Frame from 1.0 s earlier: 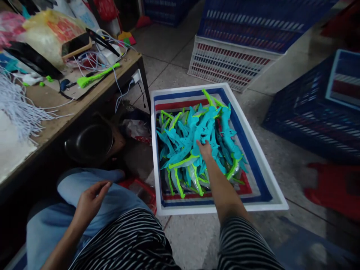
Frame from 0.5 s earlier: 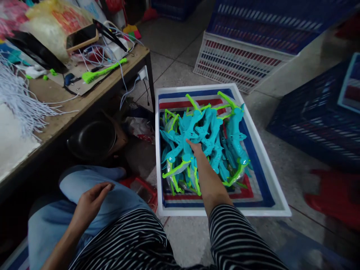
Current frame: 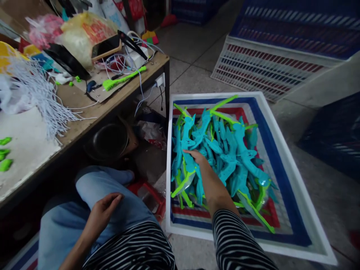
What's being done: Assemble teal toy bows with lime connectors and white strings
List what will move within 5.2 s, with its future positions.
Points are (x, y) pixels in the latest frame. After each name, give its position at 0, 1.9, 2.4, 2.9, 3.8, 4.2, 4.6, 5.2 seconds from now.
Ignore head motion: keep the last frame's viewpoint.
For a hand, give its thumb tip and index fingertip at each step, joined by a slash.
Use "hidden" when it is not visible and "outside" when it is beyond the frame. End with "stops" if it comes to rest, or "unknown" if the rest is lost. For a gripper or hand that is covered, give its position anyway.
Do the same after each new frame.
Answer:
teal toy bow with lime tips: hidden (39, 247) (49, 245) (52, 208) (60, 200) (59, 200) (57, 209) (53, 209)
teal toy bow with lime tips: (188, 143) outside outside outside outside stops
teal toy bow with lime tips: hidden (97, 237) (102, 219) stops
small lime connector: hidden outside outside outside (22, 165) outside (60, 218) (48, 212)
left hand: (122, 196)/(123, 198) outside/(32, 266) outside/(46, 238) (54, 224)/(39, 205) (63, 213)/(51, 196) (55, 212)/(58, 197) (46, 209)/(60, 201) (42, 206)/(59, 203)
right hand: (182, 147)/(185, 147) outside (78, 252)/(64, 247) (83, 253)/(68, 247) (23, 167)/(23, 166) (5, 192)/(2, 189) (66, 219)/(60, 218) (55, 214)/(51, 213)

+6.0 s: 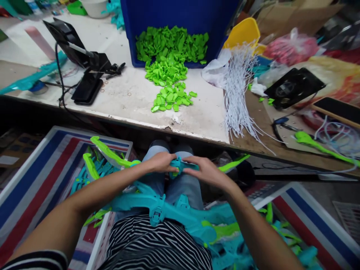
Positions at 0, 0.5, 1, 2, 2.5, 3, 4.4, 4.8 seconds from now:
teal toy bow with lime tips: (178, 165) (176, 162) (176, 162) (171, 166) (170, 161) stops
small lime connector: hidden (178, 107) (191, 122) (174, 163) (169, 159) stops
white string: hidden hidden hidden hidden hidden (258, 144) (281, 181) (272, 182)
left hand: (177, 171)/(174, 162) (174, 169)/(179, 163) (177, 168)/(175, 152) (181, 160)/(174, 160) (173, 156)/(171, 153) (199, 171)/(199, 170) (254, 190)/(250, 195) (256, 195)/(250, 196)
right hand: (182, 166)/(179, 157) (178, 110)/(177, 110) (189, 121)/(189, 117) (173, 167)/(174, 154) (198, 152)/(196, 147) (259, 164)/(254, 166) (264, 195)/(259, 197) (257, 195)/(253, 197)

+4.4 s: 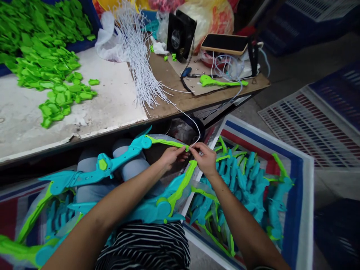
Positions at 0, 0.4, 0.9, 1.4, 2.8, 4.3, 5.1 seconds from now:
teal toy bow with lime tips: (103, 166) (103, 166) (106, 165) (114, 161) (98, 165) (40, 194) (40, 196)
small lime connector: (103, 164) (103, 165) (105, 164) (113, 159) hidden hidden hidden
white string: (197, 127) (193, 132) (173, 157) (107, 175) (47, 194) (36, 199) (46, 186)
left hand: (187, 145)/(187, 151) (189, 149)/(187, 152) (158, 164)/(156, 167) outside outside outside outside
right hand: (191, 147)/(190, 150) (188, 149)/(187, 152) (186, 152)/(190, 134) (181, 143)/(182, 132) (94, 168)/(85, 165) outside outside

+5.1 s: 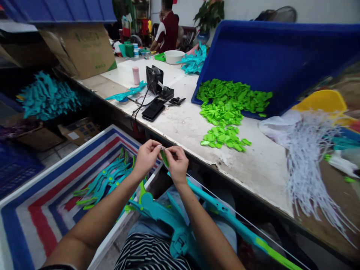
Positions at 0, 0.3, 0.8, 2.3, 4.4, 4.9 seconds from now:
teal toy bow with lime tips: (217, 206) (215, 208) (217, 212) (214, 218) (124, 199) (123, 193)
white string: (236, 212) (234, 208) (237, 209) (239, 228) hidden hidden
left hand: (163, 146)/(162, 147) (167, 149)/(164, 152) (165, 153)/(167, 152) (167, 147)/(170, 149) (125, 198)/(124, 197) unknown
right hand: (166, 149)/(165, 152) (164, 148)/(160, 146) (166, 149)/(163, 150) (188, 162)/(184, 163) unknown

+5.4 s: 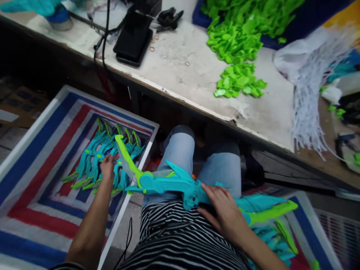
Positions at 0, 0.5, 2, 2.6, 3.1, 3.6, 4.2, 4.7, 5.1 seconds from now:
teal toy bow with lime tips: (192, 194) (212, 182) (211, 158) (211, 159) (211, 158) (214, 160) stops
small lime connector: hidden hidden (264, 122) (228, 160) (219, 160) (216, 168) hidden hidden hidden
small lime connector: hidden hidden hidden hidden hidden hidden (258, 86) (258, 91) (264, 101)
left hand: (110, 153)/(110, 152) (232, 211)/(228, 198) (228, 159)/(219, 154) (225, 149)/(217, 153) (228, 158)/(215, 154) (223, 168)/(222, 155) (219, 178)/(228, 163) (226, 173)/(223, 146) (226, 173)/(223, 146)
right hand: (201, 204)/(199, 184) (244, 198)/(228, 183) (264, 123)/(260, 117) (227, 165)/(223, 159) (215, 161)/(221, 151) (217, 169)/(220, 159) (258, 87)/(256, 87) (257, 94)/(259, 89) (263, 102)/(264, 97)

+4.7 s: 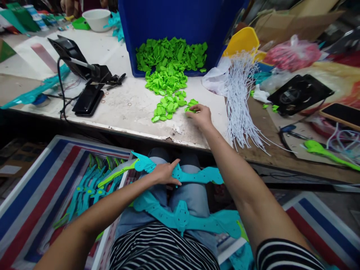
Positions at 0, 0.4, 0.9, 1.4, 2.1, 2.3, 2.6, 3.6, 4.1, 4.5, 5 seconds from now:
teal toy bow with lime tips: (182, 217) (182, 217) (182, 217) (182, 217) (182, 217) (182, 217) (182, 216) (171, 203) stops
small lime connector: (189, 110) (195, 116) (200, 131) (176, 169) stops
small lime connector: hidden (184, 118) (184, 118) (184, 118) (184, 118) (184, 118) (188, 120) (171, 202) (172, 203) (172, 207) (173, 203)
left hand: (180, 185)/(179, 159) (180, 185)/(179, 159) (178, 167)/(177, 159) (180, 156)/(173, 166) (177, 163)/(176, 163) (178, 165)/(178, 160) (177, 205)/(174, 195) (176, 192)/(170, 196) (176, 199)/(168, 197) (175, 200)/(173, 195) (170, 211)/(176, 195)
right hand: (186, 112)/(189, 109) (191, 118)/(193, 114) (197, 134)/(197, 129) (175, 173)/(173, 169) (174, 169)/(175, 161) (185, 125)/(183, 123) (192, 118)/(189, 119) (174, 207)/(168, 201) (170, 204)/(172, 193) (171, 203)/(169, 189) (188, 110)/(186, 110)

